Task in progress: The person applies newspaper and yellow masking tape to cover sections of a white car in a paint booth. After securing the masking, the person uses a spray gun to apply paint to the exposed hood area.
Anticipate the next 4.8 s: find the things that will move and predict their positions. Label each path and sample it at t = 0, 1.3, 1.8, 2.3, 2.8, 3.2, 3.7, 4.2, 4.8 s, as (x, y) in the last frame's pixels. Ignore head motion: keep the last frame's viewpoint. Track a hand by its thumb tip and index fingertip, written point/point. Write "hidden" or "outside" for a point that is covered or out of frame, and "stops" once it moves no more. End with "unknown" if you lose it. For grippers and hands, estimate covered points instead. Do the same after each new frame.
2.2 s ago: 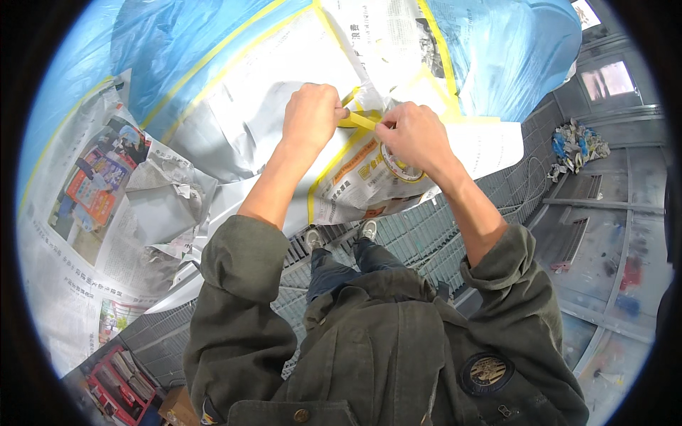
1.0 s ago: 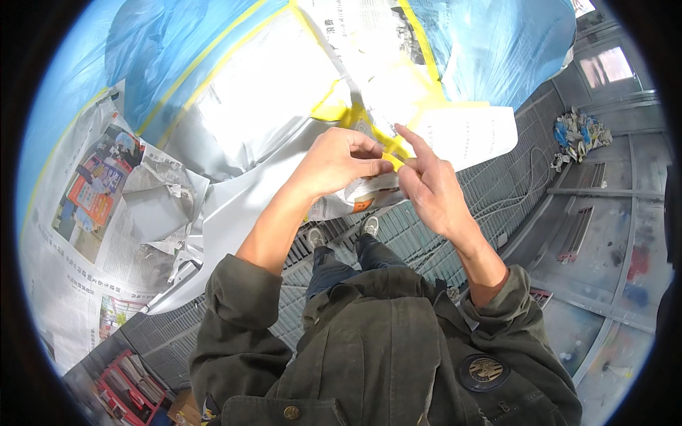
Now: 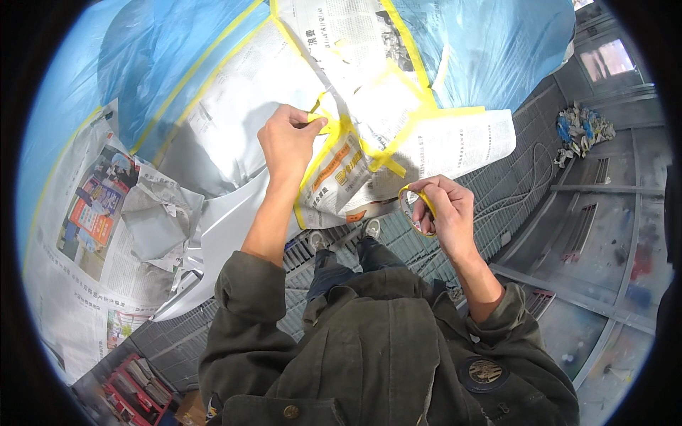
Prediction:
yellow masking tape roll: (418, 210) (410, 203) (407, 212) (426, 215) (436, 220) (434, 218) (418, 211) (416, 222) (429, 228)
left hand: (322, 122)/(305, 122) (337, 124)/(309, 121) (396, 206)/(389, 192) (386, 187)/(381, 184) (318, 114)/(306, 107) (315, 120)/(310, 115) (347, 140)/(327, 130) (403, 213)/(401, 205) (320, 118)/(312, 111)
right hand: (429, 183)/(409, 190) (419, 184)/(402, 191) (406, 211)/(398, 165) (435, 188)/(422, 192) (446, 197)/(432, 202) (445, 197)/(430, 200) (426, 204)/(411, 193) (417, 214)/(405, 212) (441, 206)/(427, 210)

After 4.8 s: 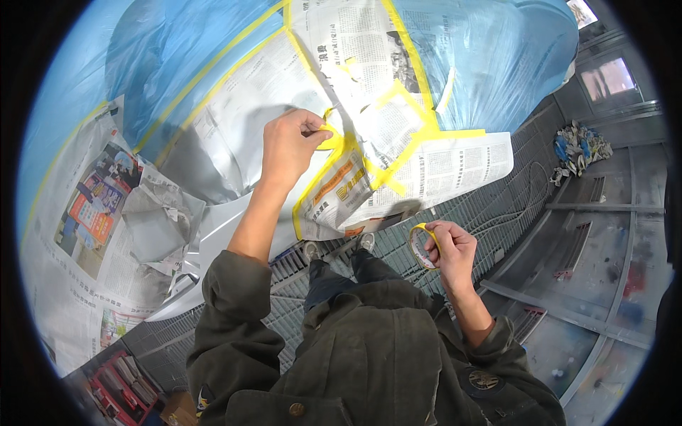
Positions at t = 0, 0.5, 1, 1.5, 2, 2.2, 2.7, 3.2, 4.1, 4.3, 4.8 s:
yellow masking tape roll: (425, 246) (427, 246) (415, 243) (413, 243) (411, 245) (410, 246) (404, 247) (399, 252) (393, 260) (396, 264) (419, 268)
left hand: (326, 133)/(319, 126) (325, 128)/(318, 120) (334, 127)/(330, 121) (332, 132)/(329, 122) (334, 131)/(333, 118) (332, 129)/(332, 116) (310, 147)/(314, 127) (301, 154)/(314, 136) (283, 138)/(298, 128) (298, 144)/(313, 136) (328, 236)/(342, 229)
right hand: (438, 225)/(425, 228) (440, 226)/(428, 228) (425, 222)/(413, 227) (420, 224)/(408, 228) (417, 227)/(407, 231) (416, 227)/(406, 232) (408, 229)/(398, 234) (402, 234)/(394, 240) (398, 247)/(388, 252) (401, 251)/(390, 254) (421, 254)/(418, 235)

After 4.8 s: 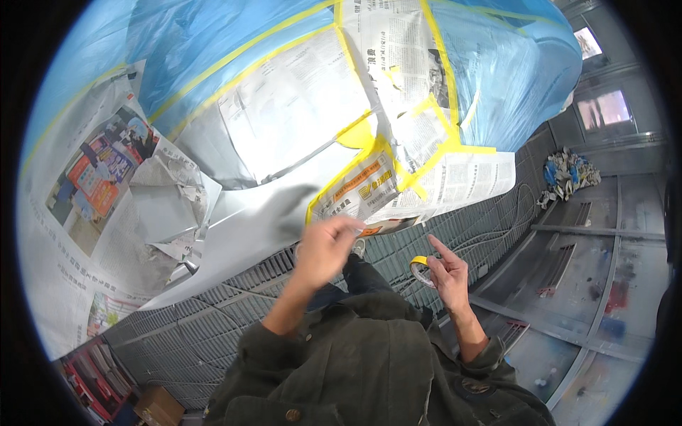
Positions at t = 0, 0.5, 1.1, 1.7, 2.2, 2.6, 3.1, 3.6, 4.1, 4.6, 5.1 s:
yellow masking tape roll: (425, 272) (417, 323) (411, 404) (464, 389) (464, 389) (464, 389) (464, 389) hidden hidden hidden hidden
blue spray gun with grey cup: hidden hidden hidden (265, 255) (265, 255) (265, 255) (265, 255) (265, 255) (265, 255) (268, 261) (280, 309)
grey air hose with metal coupler: hidden hidden hidden hidden hidden hidden (181, 331) (181, 331) (183, 335) (177, 317) (185, 318)
left hand: (348, 233)/(362, 228) (384, 276)/(388, 270) (369, 342)/(368, 338) (353, 363)/(351, 359) (305, 367)/(303, 364) (272, 376)/(268, 372) (255, 392)/(248, 398) (226, 395)/(226, 394) (198, 342)/(192, 341) (179, 314)/(176, 316) (186, 319)/(185, 320)
right hand: (430, 258)/(427, 240) (419, 320)/(423, 308) (407, 405)/(407, 404) (445, 391)/(454, 392) (271, 395)/(268, 393) (298, 398)/(297, 394) (323, 402)/(322, 400) (324, 349)/(324, 345) (288, 267)/(288, 255) (283, 259)/(284, 252) (294, 304)/(296, 298)

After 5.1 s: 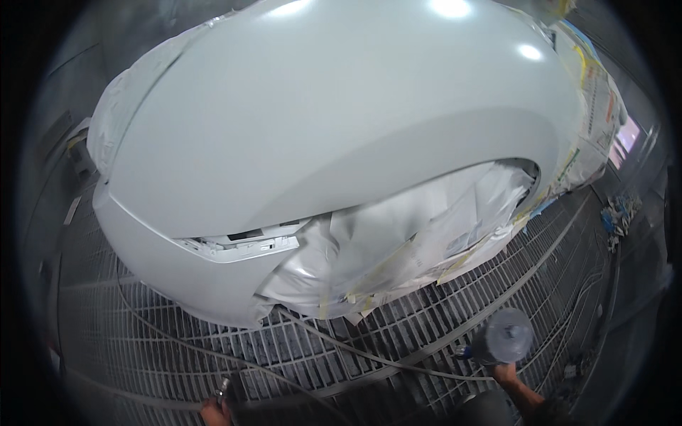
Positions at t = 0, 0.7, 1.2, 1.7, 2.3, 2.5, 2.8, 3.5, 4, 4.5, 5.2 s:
blue spray gun with grey cup: (492, 349) (606, 270) hidden hidden hidden hidden hidden outside hidden outside outside
grey air hose with metal coupler: (221, 400) outside (527, 376) (565, 392) outside outside outside outside outside outside outside
left hand: (220, 403)/(216, 404) outside/(459, 408) (582, 375)/(566, 360) (603, 386)/(592, 373) outside/(557, 422) outside/(518, 418) outside outside outside outside outside
right hand: (484, 358)/(489, 345) (579, 270)/(577, 289) unknown

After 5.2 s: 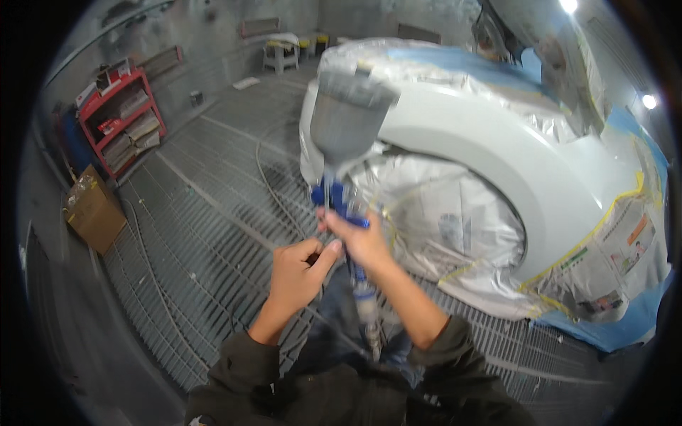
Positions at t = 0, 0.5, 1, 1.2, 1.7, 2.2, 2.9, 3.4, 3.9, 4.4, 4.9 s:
blue spray gun with grey cup: (336, 202) (382, 135) (394, 122) (400, 117) (411, 115) (403, 116) (339, 175) (332, 199) (312, 193) (330, 191) (353, 202)
grey air hose with metal coupler: (371, 360) (362, 316) (356, 309) (354, 310) (344, 324) (362, 316) (337, 355) (335, 354) (331, 356) (328, 358) (307, 339)
left hand: (335, 244)/(323, 267) (355, 299)/(380, 304) (355, 280)/(375, 288) (362, 284)/(373, 286) (354, 289)/(369, 310) (376, 319)/(383, 316) (396, 319)/(395, 331) (341, 276)/(326, 287) (333, 214)/(316, 224) (303, 355)/(291, 343) (254, 326)/(242, 331)
right hand: (326, 211)/(324, 205) (363, 141)/(353, 138) (373, 121)/(360, 114) (377, 117)/(367, 109) (395, 111)/(377, 95) (383, 117)/(365, 108) (329, 193)/(327, 204) (323, 224)/(318, 208) (307, 226)/(323, 191) (327, 210)/(326, 225) (348, 224)/(343, 226)

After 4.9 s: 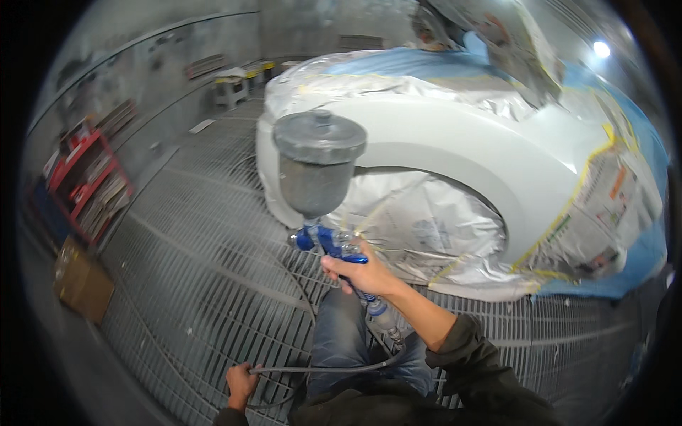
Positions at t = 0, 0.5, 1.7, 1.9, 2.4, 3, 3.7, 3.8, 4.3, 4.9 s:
blue spray gun with grey cup: (323, 236) (433, 260) (488, 305) (502, 305) (430, 281) (426, 276) (518, 318) (509, 311) (513, 311) (516, 309)
grey air hose with metal coupler: (314, 370) (325, 342) (356, 289) (369, 304) (381, 307) (369, 303) (366, 345) (376, 343) (409, 334) (411, 325)
left hand: (260, 367)/(250, 374) (286, 344)/(271, 352) (274, 307)/(263, 304) (290, 297)/(282, 289) (424, 317)/(412, 315) (423, 302)/(413, 303) (309, 333)/(299, 326) (328, 333)/(317, 326) (372, 336)/(354, 332) (367, 334)/(352, 328)
right hand: (322, 260)/(319, 261) (411, 271)/(409, 262) (479, 298)/(477, 300) (489, 305)/(489, 302) (423, 310)/(454, 278) (421, 303)/(441, 275) (507, 326)/(508, 320) (501, 322)/(502, 314) (501, 321)/(503, 314) (502, 317)/(509, 309)

